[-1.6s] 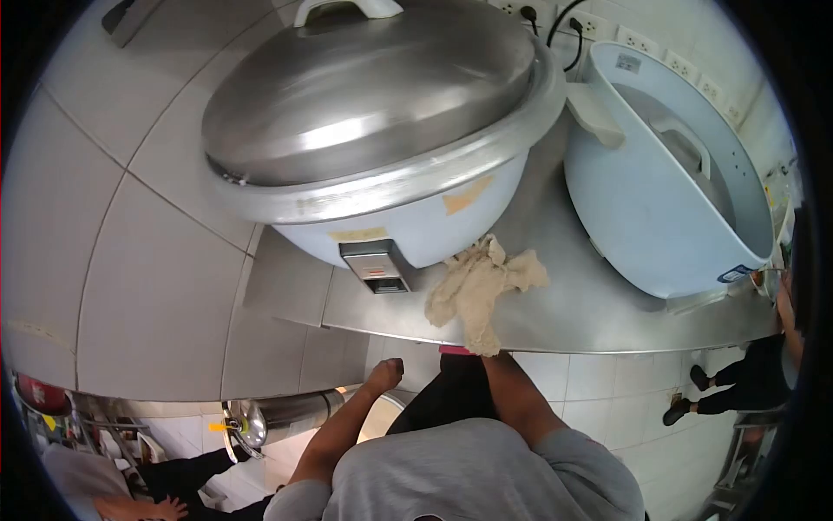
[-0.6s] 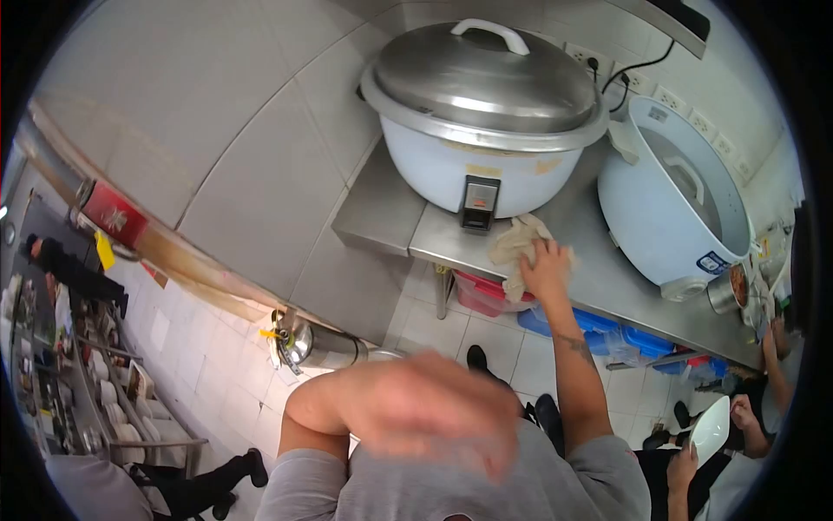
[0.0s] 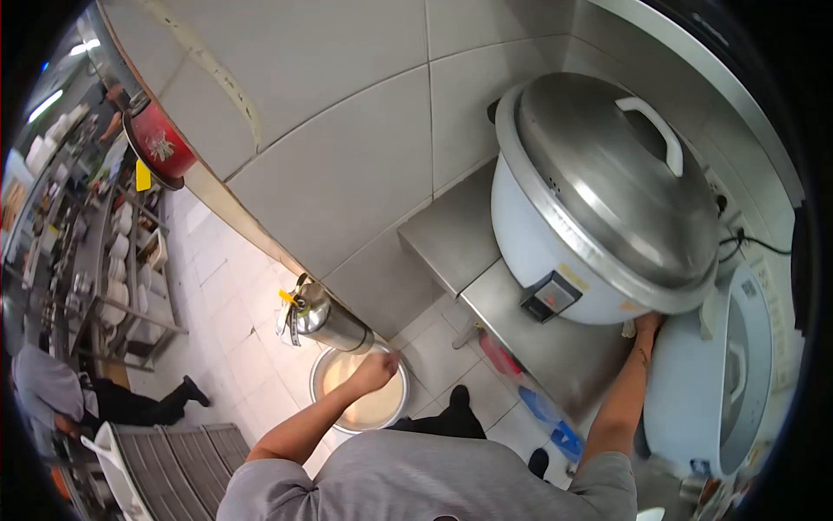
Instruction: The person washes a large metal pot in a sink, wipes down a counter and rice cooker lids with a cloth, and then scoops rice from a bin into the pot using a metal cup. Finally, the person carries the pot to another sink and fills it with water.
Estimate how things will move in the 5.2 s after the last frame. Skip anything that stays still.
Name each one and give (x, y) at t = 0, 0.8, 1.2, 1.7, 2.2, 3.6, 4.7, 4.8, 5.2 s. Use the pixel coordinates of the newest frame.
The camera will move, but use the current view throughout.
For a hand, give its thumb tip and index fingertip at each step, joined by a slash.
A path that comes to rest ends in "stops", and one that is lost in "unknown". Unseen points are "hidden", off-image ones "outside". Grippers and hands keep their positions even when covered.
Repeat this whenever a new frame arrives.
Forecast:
beige cloth: (631, 327) (534, 323) (458, 222) (424, 263) (360, 420) (333, 494) (467, 464) (535, 463) (513, 310)
left hand: (392, 365)/(392, 369) (325, 403)/(324, 405) (295, 416)/(298, 416) (302, 433)/(303, 435) (299, 417)/(304, 426) (299, 493)/(302, 483) (275, 418)/(275, 415) (283, 416)/(284, 413) (317, 412)/(317, 410)
right hand: (644, 300)/(654, 291) (494, 338)/(506, 322) (457, 221)/(467, 202) (408, 294)/(397, 276) (349, 416)/(350, 409) (329, 513)/(340, 508) (473, 495)/(485, 475) (543, 485)/(553, 463) (469, 298)/(479, 280)

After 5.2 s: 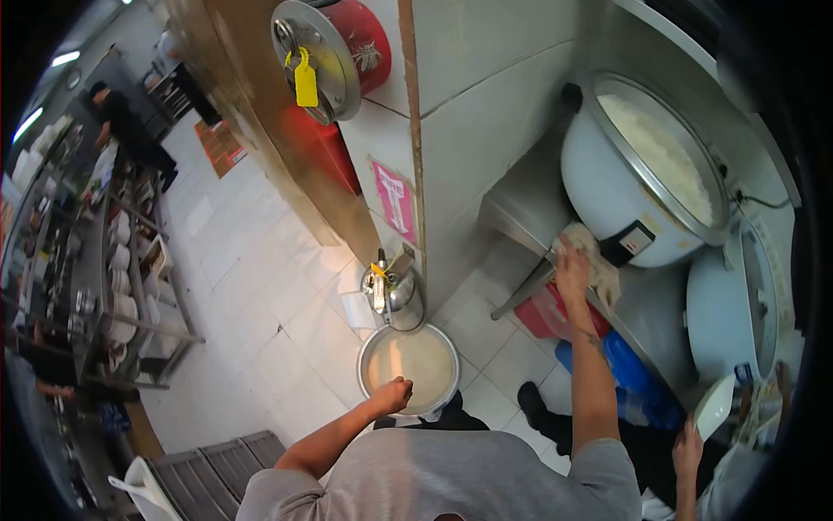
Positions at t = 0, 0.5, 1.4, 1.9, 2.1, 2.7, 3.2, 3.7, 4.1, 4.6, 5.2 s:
beige cloth: (591, 260) (529, 205) (544, 205) stops
left hand: (410, 394)/(407, 392) (423, 398)/(423, 400) (348, 432)/(349, 431) (337, 416)/(338, 417) (343, 414)/(345, 415) (336, 421)/(336, 421) (330, 427)/(330, 426) (293, 420)/(296, 421) (327, 453)/(328, 453) (345, 450)/(345, 450) (359, 368)/(357, 372)
right hand: (560, 252)/(565, 236) (521, 232)/(494, 214) (522, 335)/(526, 329) (583, 483)/(582, 479) (596, 483)/(595, 473) (628, 443)/(614, 421) (455, 468)/(454, 464) (588, 501)/(586, 498) (622, 458)/(620, 454) (456, 452)/(454, 447) (453, 359)/(460, 361)

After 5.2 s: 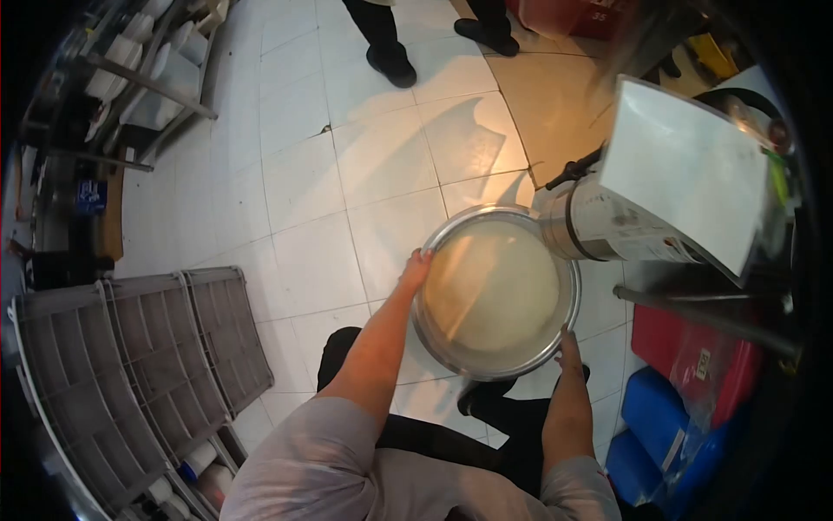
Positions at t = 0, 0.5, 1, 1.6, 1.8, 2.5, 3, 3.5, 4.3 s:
large metal pot of uncooked rice: (495, 293) (440, 345) (71, 293) hidden hidden hidden hidden hidden hidden
left hand: (428, 252)/(417, 254) (340, 285)/(338, 307) (29, 309)/(57, 318) unknown
right hand: (566, 326)/(567, 329) (566, 338)/(545, 344) (605, 147)/(471, 173) unknown

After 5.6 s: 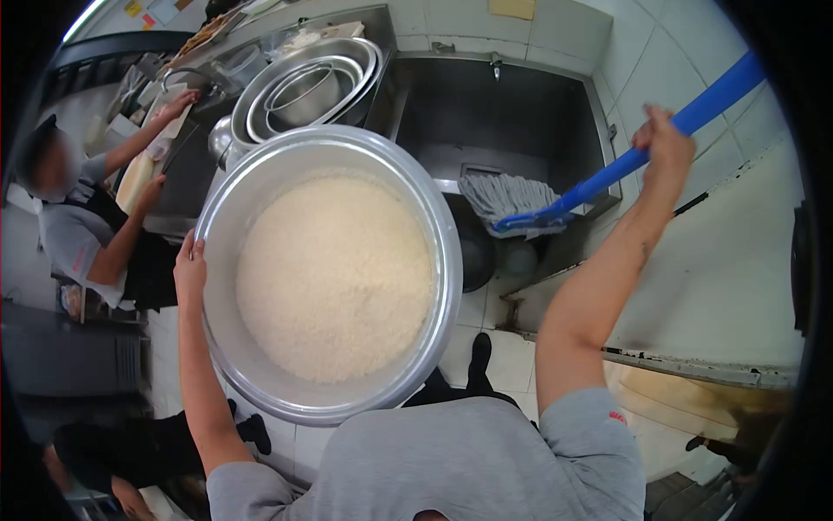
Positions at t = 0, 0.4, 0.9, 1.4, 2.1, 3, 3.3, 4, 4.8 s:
large metal pot of uncooked rice: (328, 275) (329, 274) (332, 273) (404, 246) (478, 181) (477, 157) (479, 156) (486, 144) (489, 145)
mop with blue handle: (617, 169) (623, 173) (616, 190) (663, 164) stops
left hand: (198, 239)/(194, 229) (199, 241)/(193, 232) (199, 226)/(194, 214) (318, 137)/(310, 122) (455, 93)/(452, 89) (495, 86)/(485, 84) (496, 85)/(485, 85) (516, 78)/(517, 79) (497, 99)/(500, 97)
right hand: (643, 108)/(648, 127) (644, 141)/(643, 156) (563, 193)/(581, 209) (537, 265)/(510, 261) (559, 235)/(541, 230) (546, 117)/(558, 120) (548, 119)/(558, 124) (561, 122)/(568, 128) (529, 114)/(530, 112)

